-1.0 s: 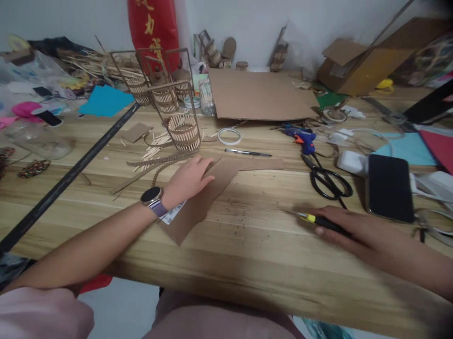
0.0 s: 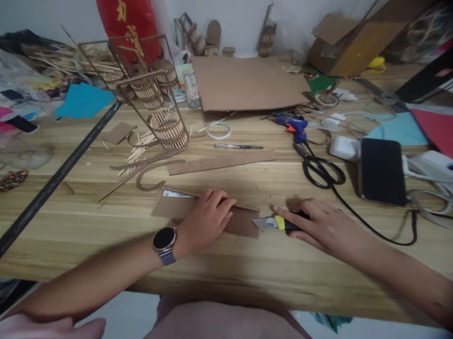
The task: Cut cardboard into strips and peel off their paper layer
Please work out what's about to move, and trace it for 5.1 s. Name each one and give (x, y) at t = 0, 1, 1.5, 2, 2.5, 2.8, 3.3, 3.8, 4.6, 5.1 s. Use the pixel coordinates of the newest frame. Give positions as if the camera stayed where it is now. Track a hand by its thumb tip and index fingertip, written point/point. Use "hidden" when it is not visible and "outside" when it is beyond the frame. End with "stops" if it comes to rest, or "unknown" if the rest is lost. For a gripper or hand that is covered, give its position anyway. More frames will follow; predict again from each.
yellow and black utility knife: (289, 222) (284, 224) (282, 221) (285, 229) (282, 224) (273, 220) (260, 213) (251, 210) (254, 184) (266, 166)
cardboard piece with white label: (209, 215) (212, 223) (212, 222) (213, 228) (213, 229) (213, 229) (215, 228) (215, 229) (214, 229) (234, 196)
left hand: (230, 210)/(235, 203) (228, 220)/(232, 217) (220, 218)/(224, 206) (218, 229)/(223, 210) (218, 230)/(223, 210) (218, 229)/(223, 209) (204, 219)/(210, 198) (205, 220)/(204, 194) (187, 200)/(198, 198) (195, 187)/(200, 190)
right hand: (290, 231)/(272, 209) (284, 228)/(264, 212) (284, 226)/(264, 211) (289, 235)/(267, 219) (283, 231)/(261, 214) (272, 227)/(253, 212) (259, 220)/(241, 207) (248, 215)/(231, 203) (252, 189)/(239, 177) (264, 179)/(260, 170)

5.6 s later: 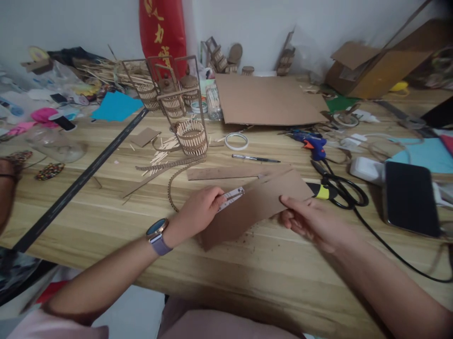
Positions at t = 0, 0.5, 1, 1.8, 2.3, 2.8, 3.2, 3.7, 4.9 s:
cardboard piece with white label: (251, 209) (226, 233) (231, 242) stops
narrow cardboard strip with white label: (251, 186) (224, 171) (264, 177) (258, 179) (251, 171) (253, 171) (256, 170) (266, 179) (261, 185)
left hand: (223, 194)/(220, 202) (221, 184)/(222, 183) (257, 198)/(252, 188) (263, 215)/(250, 213) (257, 213)/(247, 213) (260, 217)/(248, 216) (262, 216)/(248, 216) (257, 217)/(256, 219) (250, 217)/(252, 222)
right hand: (279, 199)/(289, 225) (266, 214)/(273, 245) (240, 224)/(249, 235) (253, 209)/(258, 216) (254, 218)/(254, 225) (254, 220)/(254, 230) (252, 219)/(255, 232) (258, 220)/(262, 231) (256, 224)/(258, 220)

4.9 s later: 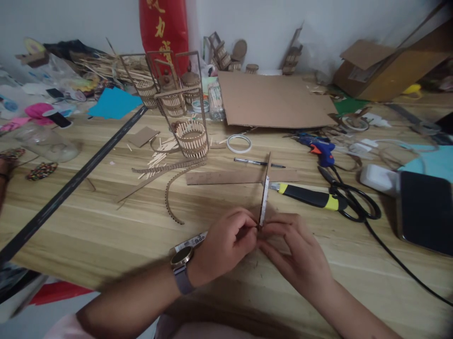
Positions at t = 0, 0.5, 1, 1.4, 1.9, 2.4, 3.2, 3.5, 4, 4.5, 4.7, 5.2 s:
narrow cardboard strip with white label: (265, 195) (260, 200) (261, 201) (255, 197) (256, 198) (261, 200) (264, 202) (260, 200) (252, 196) (255, 200) (258, 201) (258, 203)
left hand: (252, 229)/(255, 236) (256, 241)/(258, 246) (259, 247)/(258, 252) (269, 237)/(255, 243) (258, 229)/(261, 242) (261, 236)/(267, 248) (264, 233)/(274, 235) (266, 229)/(269, 232) (262, 217)/(260, 227) (258, 221)/(264, 230) (256, 224)/(265, 234) (263, 224)/(270, 226)
right hand: (259, 238)/(261, 234) (273, 233)/(271, 238) (281, 221)/(281, 232) (272, 231)/(270, 234) (266, 235)/(259, 234) (279, 227)/(277, 231) (276, 225)/(270, 222) (268, 229)/(263, 224) (253, 213)/(254, 221) (260, 225)/(254, 224) (265, 221)/(259, 222) (270, 220)/(263, 221)

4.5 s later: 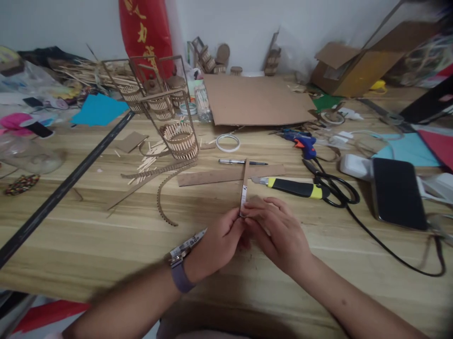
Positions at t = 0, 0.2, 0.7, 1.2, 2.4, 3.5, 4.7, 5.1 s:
narrow cardboard strip with white label: (244, 195) (247, 196) (248, 197) (248, 198) (249, 199) (249, 201) (249, 204) (249, 207)
left hand: (249, 215)/(256, 224) (247, 218)/(257, 227) (253, 217)/(261, 218) (251, 217)/(259, 224) (251, 209)/(259, 218) (253, 211)/(254, 227) (251, 224)/(261, 229) (259, 218)/(267, 219)
right hand: (250, 218)/(244, 218) (255, 214)/(249, 216) (260, 212)/(254, 214) (256, 218)/(252, 220) (246, 213)/(248, 227) (252, 223)/(254, 216) (258, 218)/(252, 215) (261, 213)/(256, 211)

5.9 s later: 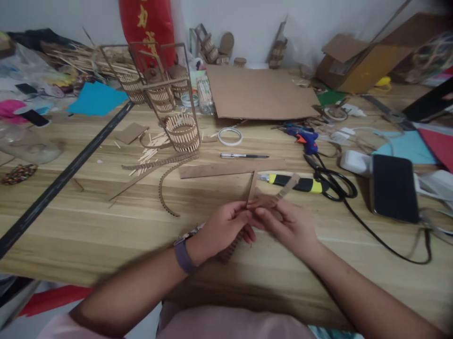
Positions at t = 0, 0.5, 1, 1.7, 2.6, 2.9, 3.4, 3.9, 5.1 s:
narrow cardboard strip with white label: (250, 201) (249, 204) (252, 203) (252, 206) (251, 208) (248, 208) (249, 210) stops
left hand: (261, 210)/(262, 215) (256, 211)/(256, 217) (259, 214)/(260, 217) (258, 214)/(263, 217) (261, 210)/(265, 220) (261, 211)/(260, 223) (260, 212)/(258, 226) (259, 207)/(260, 223) (251, 216)/(257, 220)
right hand: (257, 209)/(252, 211) (251, 210)/(250, 214) (262, 201)/(260, 208) (260, 206)/(256, 209) (267, 205)/(259, 210) (267, 205)/(260, 213) (266, 199)/(262, 209) (256, 217)/(254, 215) (252, 214)/(249, 215)

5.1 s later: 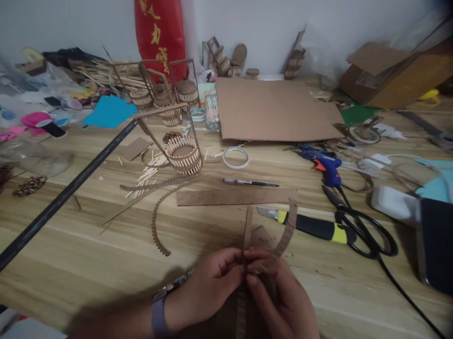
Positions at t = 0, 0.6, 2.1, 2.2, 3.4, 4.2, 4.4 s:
left hand: (250, 266)/(258, 269) (252, 267)/(259, 273) (259, 277)/(267, 279) (260, 276)/(267, 276) (254, 269)/(258, 284) (253, 263)/(264, 273) (250, 263)/(265, 267)
right hand: (251, 270)/(247, 271) (250, 273)/(247, 269) (270, 272)/(264, 267) (271, 272)/(265, 267) (264, 271)/(256, 271) (260, 270)/(250, 263) (259, 272)/(249, 262)

